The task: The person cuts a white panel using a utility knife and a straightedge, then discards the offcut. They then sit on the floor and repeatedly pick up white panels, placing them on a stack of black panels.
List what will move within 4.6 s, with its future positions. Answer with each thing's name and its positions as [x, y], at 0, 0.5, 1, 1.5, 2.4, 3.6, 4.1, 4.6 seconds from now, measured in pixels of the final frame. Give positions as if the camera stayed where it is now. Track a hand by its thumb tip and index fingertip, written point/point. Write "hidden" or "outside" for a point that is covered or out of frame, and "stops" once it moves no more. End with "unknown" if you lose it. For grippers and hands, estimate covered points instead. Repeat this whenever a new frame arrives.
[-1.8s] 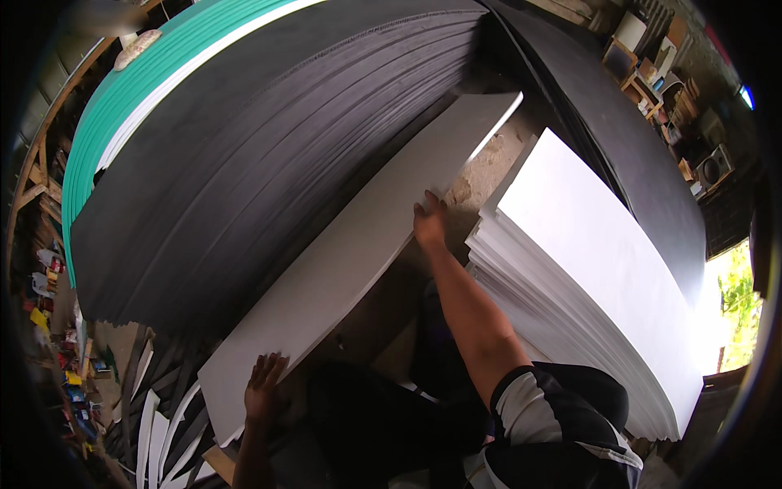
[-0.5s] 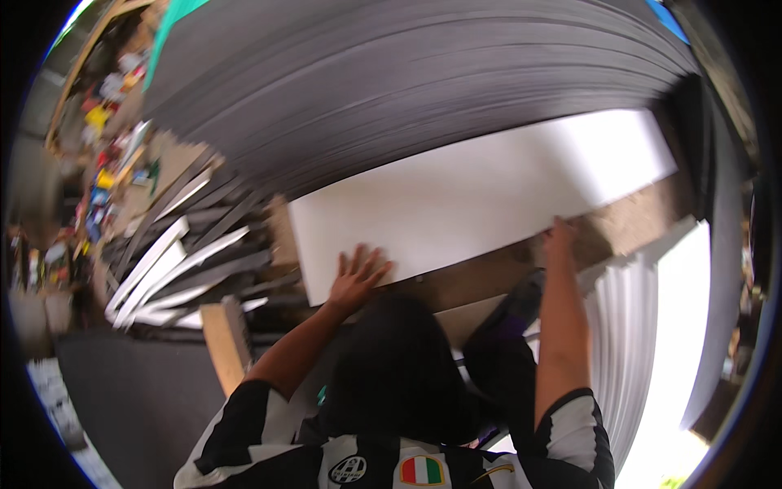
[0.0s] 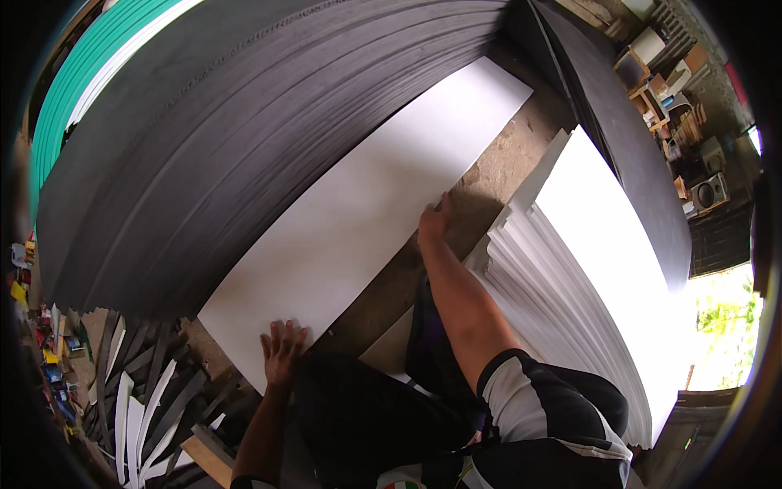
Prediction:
long white foam panel: [360, 208] [337, 231] [362, 219] stops
long white foam panel: [617, 257] [617, 257] [617, 257] [617, 257] [636, 328] [527, 373] [327, 309] [320, 234]
left hand: [306, 352]/[303, 330] [322, 352]/[314, 322] [318, 338]/[300, 306] [519, 307]/[529, 263] [556, 270]/[586, 255] [350, 438]/[383, 416] [231, 430]/[226, 406] [280, 330]/[275, 298]
right hand: [429, 206]/[446, 193] [366, 237]/[378, 203] [368, 237]/[379, 198] [561, 291]/[591, 244] [634, 391]/[644, 378] [632, 322]/[629, 304] [509, 224]/[480, 204] [421, 187]/[439, 160]

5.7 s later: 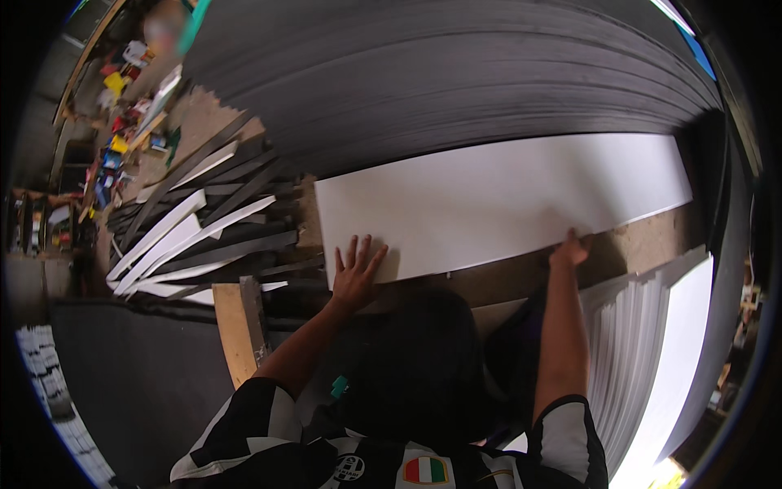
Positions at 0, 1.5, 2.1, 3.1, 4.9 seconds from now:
long white foam panel: [501, 202] [530, 186] [611, 270] stops
long white foam panel: [684, 348] [684, 348] [684, 348] [661, 479] [573, 261]
left hand: [382, 285]/[385, 248] [376, 284]/[367, 241] [621, 366]/[645, 338] [694, 433]/[705, 409] [247, 332]/[275, 304]
right hand: [570, 230]/[586, 232] [550, 222]/[579, 220] [636, 383]/[673, 366] unknown

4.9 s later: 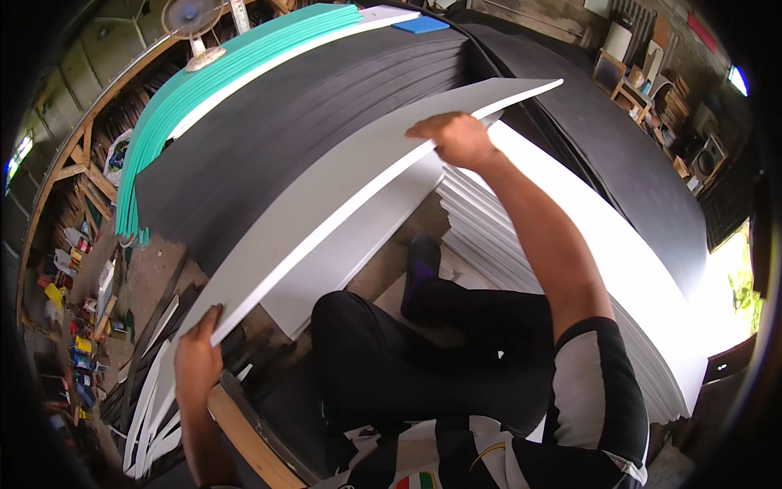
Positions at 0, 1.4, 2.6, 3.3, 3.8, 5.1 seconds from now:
long white foam panel: [324, 196] [364, 220] [373, 222] [354, 192] stops
long white foam panel: [617, 251] [617, 251] [617, 251] [617, 251] [608, 252] [577, 196]
left hand: [210, 341]/[216, 307] [326, 317]/[313, 294] [322, 325]/[295, 300] [491, 239]/[485, 211] [571, 265]/[583, 238] [524, 165]/[522, 148]
right hand: [437, 136]/[410, 131] [406, 220]/[424, 211] [419, 212]/[437, 200] [528, 245]/[541, 208] [598, 273]/[605, 257] [690, 289]/[697, 264]

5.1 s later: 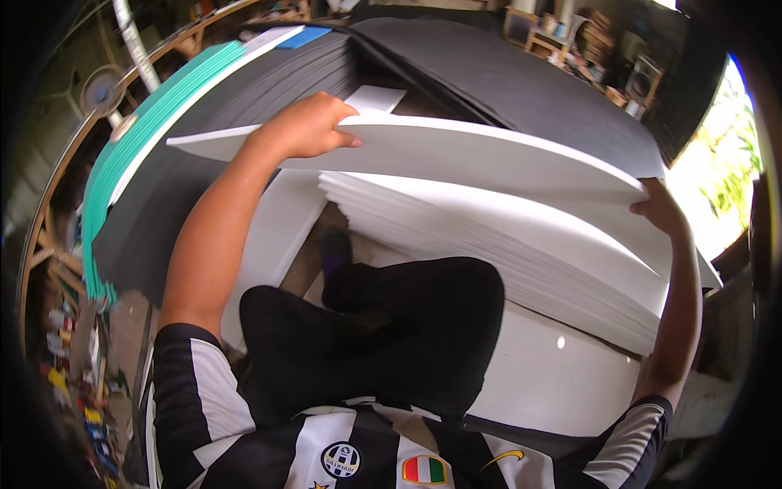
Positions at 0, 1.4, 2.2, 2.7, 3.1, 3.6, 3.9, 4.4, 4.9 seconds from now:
long white foam panel: [470, 153] [287, 250] [291, 247] [287, 241] [286, 238] [282, 219] [281, 209] stops
long white foam panel: [538, 222] [538, 222] [538, 222] [538, 222] [538, 222] [538, 222] [538, 222] [538, 222] [521, 202]
left hand: [354, 142]/[353, 127] [253, 321]/[251, 301] [250, 339]/[222, 338] [232, 336]/[223, 342] [236, 342]/[225, 346] [231, 338]/[210, 342] [260, 265]/[245, 253] [429, 220]/[425, 190] [466, 209]/[481, 190]
right hand: [631, 207]/[632, 178] [322, 211]/[337, 209] [330, 223]/[345, 211] [333, 209]/[350, 197] [332, 213]/[348, 199] [316, 218]/[337, 203] [307, 214]/[316, 186] [493, 239]/[505, 202] [515, 230]/[517, 213]

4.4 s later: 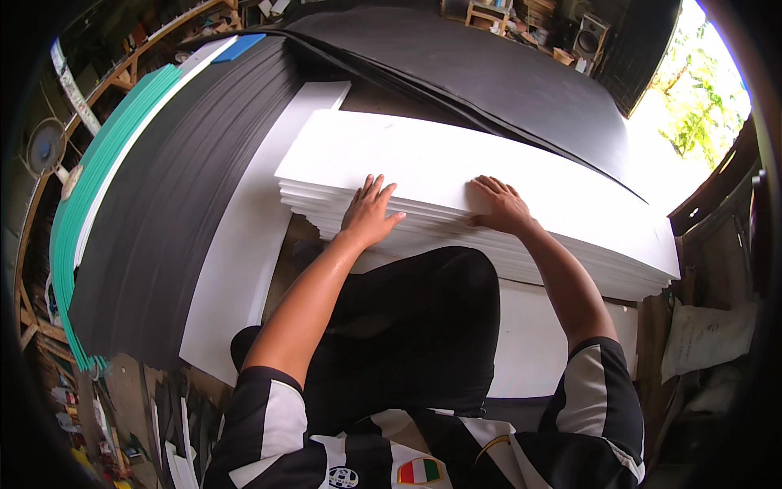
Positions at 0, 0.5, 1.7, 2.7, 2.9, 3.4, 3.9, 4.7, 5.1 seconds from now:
long white foam panel: [489, 171] [487, 176] [451, 116] [209, 258] [216, 273] [252, 283] [257, 277] [253, 251] [253, 248]
left hand: [402, 215]/[392, 184] [437, 196]/[450, 174] [352, 111]/[357, 101] [184, 406]/[175, 374] [202, 388]/[191, 361] [242, 352]/[233, 329] [263, 363]/[243, 342] stops
right hand: [471, 222]/[476, 182] [492, 209]/[491, 191] [625, 170]/[622, 152] [259, 169]/[240, 173] [263, 178]/[249, 171] [280, 244]/[298, 232] [290, 233]/[301, 219] [293, 216]/[305, 200] [297, 216]/[305, 206]

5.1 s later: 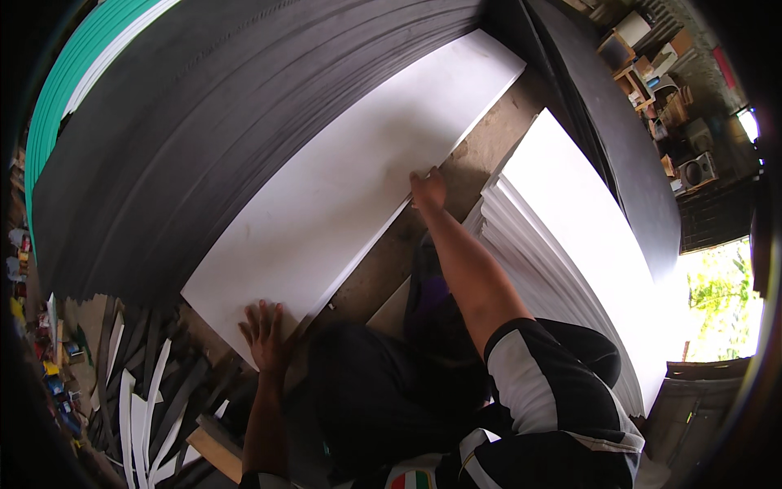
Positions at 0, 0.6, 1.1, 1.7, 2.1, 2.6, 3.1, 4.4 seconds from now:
long white foam panel: [348, 186] [388, 195] [388, 195] [388, 195] [388, 195] [388, 195] [388, 195] hidden
long white foam panel: [586, 232] [586, 232] [586, 232] [584, 260] [573, 260] [579, 213] [408, 140] [332, 198]
left hand: [298, 329]/[278, 306] [377, 270]/[363, 245] [570, 290]/[577, 259] [582, 284]/[604, 273] [564, 287]/[591, 275] [592, 260]/[624, 244] [280, 405]/[295, 358] [315, 286]/[315, 254]
right hand: [414, 173]/[427, 167] [438, 223]/[444, 194] [587, 313]/[608, 281] [611, 321]/[622, 310] [612, 347]/[624, 333] [657, 343]/[666, 323] [635, 219]/[643, 199] [404, 182]/[419, 175]

